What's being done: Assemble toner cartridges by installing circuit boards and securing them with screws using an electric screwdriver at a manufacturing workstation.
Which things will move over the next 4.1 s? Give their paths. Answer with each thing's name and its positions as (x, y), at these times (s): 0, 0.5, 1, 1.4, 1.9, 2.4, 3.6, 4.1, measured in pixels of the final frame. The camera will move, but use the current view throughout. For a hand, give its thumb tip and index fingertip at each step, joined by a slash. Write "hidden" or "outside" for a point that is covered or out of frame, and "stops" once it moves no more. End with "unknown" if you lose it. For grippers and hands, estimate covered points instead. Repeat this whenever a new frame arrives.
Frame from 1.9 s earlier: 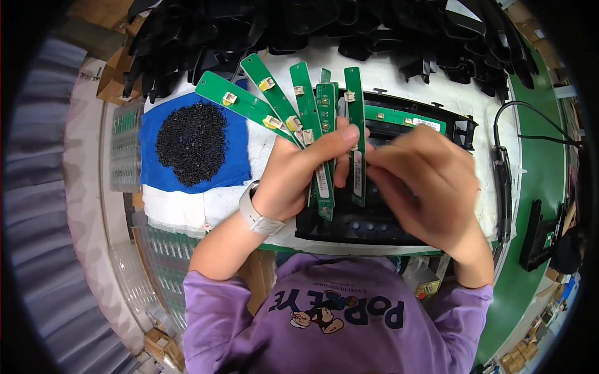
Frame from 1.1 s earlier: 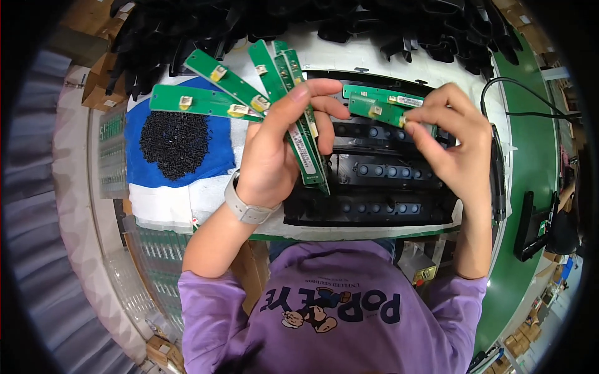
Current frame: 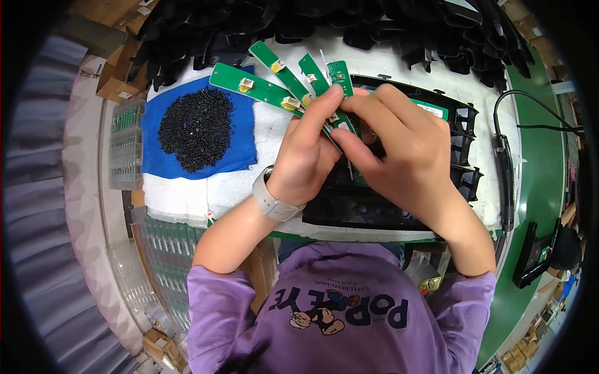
green circuit board strip: (323, 92) (348, 112) (406, 116) (438, 96) (412, 178) stops
green circuit board strip: hidden (349, 91) (376, 117) (375, 111) (330, 96) (337, 100) (377, 138) (415, 232)
bunch of green circuit boards: (304, 98) (317, 99) (333, 103) (330, 100) (298, 94) (303, 92) (337, 116) (294, 109)
left hand: (330, 85)/(364, 93) (327, 82)/(362, 90) (362, 114)/(374, 106) (357, 116)/(365, 101) (311, 91)/(331, 86) (318, 96)/(337, 87) (352, 102)/(374, 95) (269, 62)/(292, 57)
right hand: (345, 137)/(357, 117) (363, 113)/(374, 114) (420, 125)/(425, 125) (454, 108)/(457, 104) (429, 185)/(432, 181) (432, 182)/(440, 181) (388, 135)/(377, 132) (427, 232)/(434, 229)

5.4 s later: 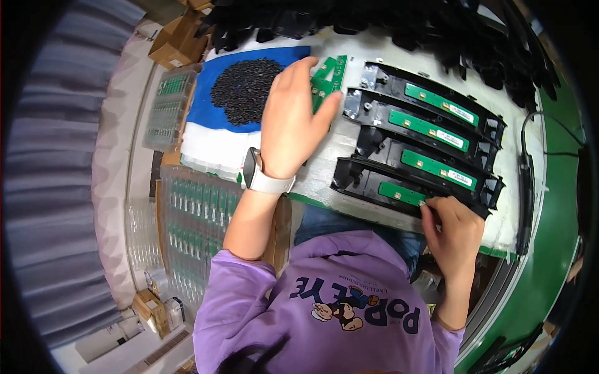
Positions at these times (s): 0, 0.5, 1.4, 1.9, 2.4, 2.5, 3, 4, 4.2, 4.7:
bunch of green circuit boards: (328, 82) (318, 92) stops
black electric screwdriver: (525, 201) (525, 201) (531, 198) hidden (561, 109) (560, 108) (549, 99) (525, 61) (524, 59) hidden
left hand: (334, 91)/(314, 59) (254, 91)/(246, 87) (386, 75)/(390, 88) (470, 114)/(473, 121) (453, 129)/(455, 128) (454, 132)/(456, 129) (454, 141)/(457, 141) (441, 118)/(424, 116) (443, 117)/(426, 117) (419, 64)/(427, 65)
right hand: (427, 209)/(434, 208) (430, 210)/(436, 208) (524, 203)/(531, 190) unknown

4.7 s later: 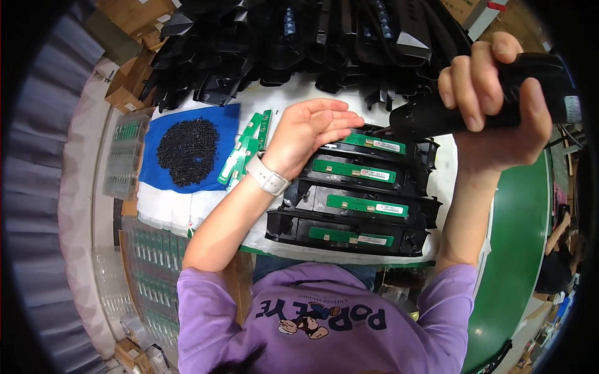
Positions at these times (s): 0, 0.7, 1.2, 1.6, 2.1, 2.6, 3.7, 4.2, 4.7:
black electric screwdriver: (487, 98) (471, 99) (464, 101) (441, 77) (426, 72) (422, 72) (450, 92) (449, 91) (392, 63)
left hand: (335, 109)/(347, 106) (353, 126)/(356, 131) (356, 124)/(358, 138) (304, 88)/(319, 103) (316, 114)/(325, 107) (315, 95)/(328, 96) (344, 108)/(342, 128) (345, 113)/(345, 136) (192, 136)/(184, 142)
right hand: (541, 100)/(498, 49) (544, 99)/(508, 49) (535, 99)/(496, 48) (436, 60)/(412, 44) (398, 65)/(385, 53) (398, 67)/(385, 53) (510, 79)/(480, 48) (510, 78)/(477, 45) (358, 60)/(346, 45)

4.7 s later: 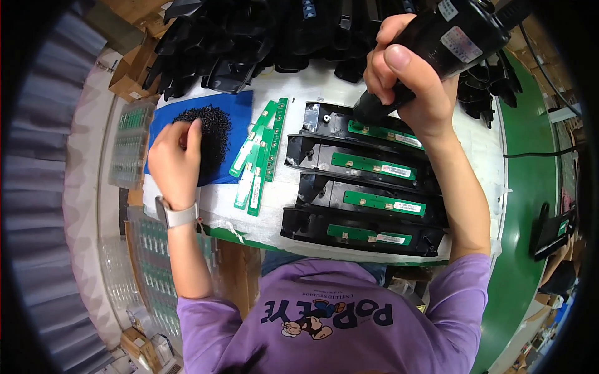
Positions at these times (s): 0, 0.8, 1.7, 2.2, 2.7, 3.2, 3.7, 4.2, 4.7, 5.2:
black electric screwdriver: (431, 58) (396, 51) (510, 145) (492, 135) (492, 133) (507, 124) (498, 118) (499, 119) (499, 170) (494, 166)
left hand: (200, 126)/(191, 131) (212, 125)/(216, 124) (363, 136)/(374, 127) (359, 137)/(367, 130) (358, 153)/(364, 130) (355, 155)/(360, 154) (346, 124)/(349, 133) (344, 120)/(344, 114) (379, 172)/(385, 163) (374, 174)/(378, 162)
right hand: (395, 50)/(379, 32) (341, 71)/(347, 60) (574, 203)/(562, 111) (561, 184)/(543, 102) (556, 149)/(531, 89) (513, 106)/(502, 90) (488, 103)/(481, 94) (478, 101)/(474, 89) (556, 197)/(540, 147) (551, 179)/(532, 135)

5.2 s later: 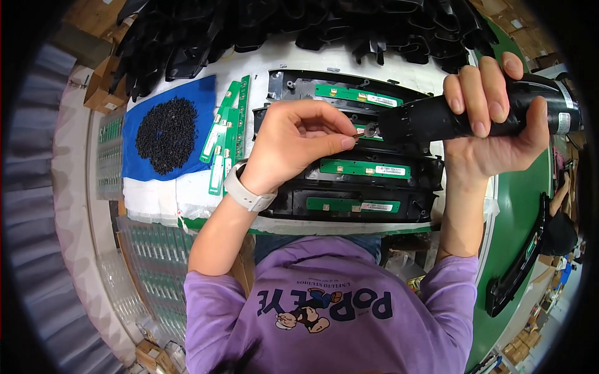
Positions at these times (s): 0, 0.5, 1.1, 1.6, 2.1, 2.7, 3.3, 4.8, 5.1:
black electric screwdriver: (477, 112) (477, 98) (446, 74) (486, 108) (492, 123) (488, 102) (482, 115) (421, 45) (404, 45)
left hand: (348, 140)/(350, 127) (333, 154)/(329, 133) (335, 146)/(328, 137) (296, 120)/(287, 112) (167, 132)/(159, 133) (219, 101)/(225, 96) (324, 128)/(334, 119) (299, 112)/(295, 109) (302, 113)/(298, 110)
right hand: (545, 121)/(514, 74) (494, 112)/(452, 58) (414, 75)/(407, 62) (517, 115)/(478, 60) (534, 142)/(503, 76) (544, 123)/(495, 47) unknown

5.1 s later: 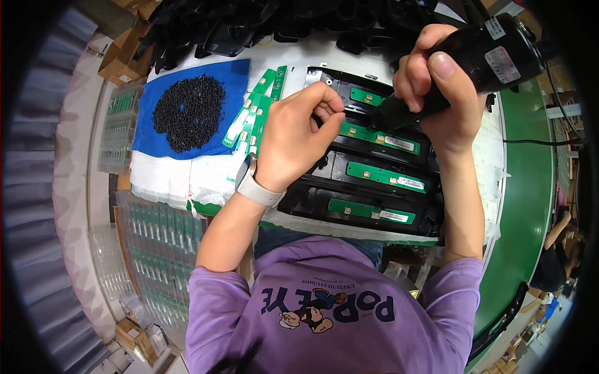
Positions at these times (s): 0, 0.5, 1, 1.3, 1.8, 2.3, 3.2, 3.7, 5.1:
black electric screwdriver: (459, 73) (449, 65) (475, 99) (471, 102) (436, 69) (412, 62) (423, 67) (496, 149) (518, 139)
left hand: (337, 114)/(334, 110) (336, 111)/(343, 107) (337, 113)/(344, 102) (343, 127)/(349, 113) (269, 105)/(252, 78) (190, 116)/(182, 113) (272, 102)/(283, 111) (355, 158)/(355, 151) (346, 138)/(347, 130)
right hand: (443, 62)/(417, 37) (392, 66)/(398, 60) (555, 106)/(517, 57) (550, 102)/(513, 57) (464, 34)/(415, 11) (397, 58)/(367, 32) (438, 55)/(374, 28) (579, 181)/(556, 116) (536, 127)/(518, 100)

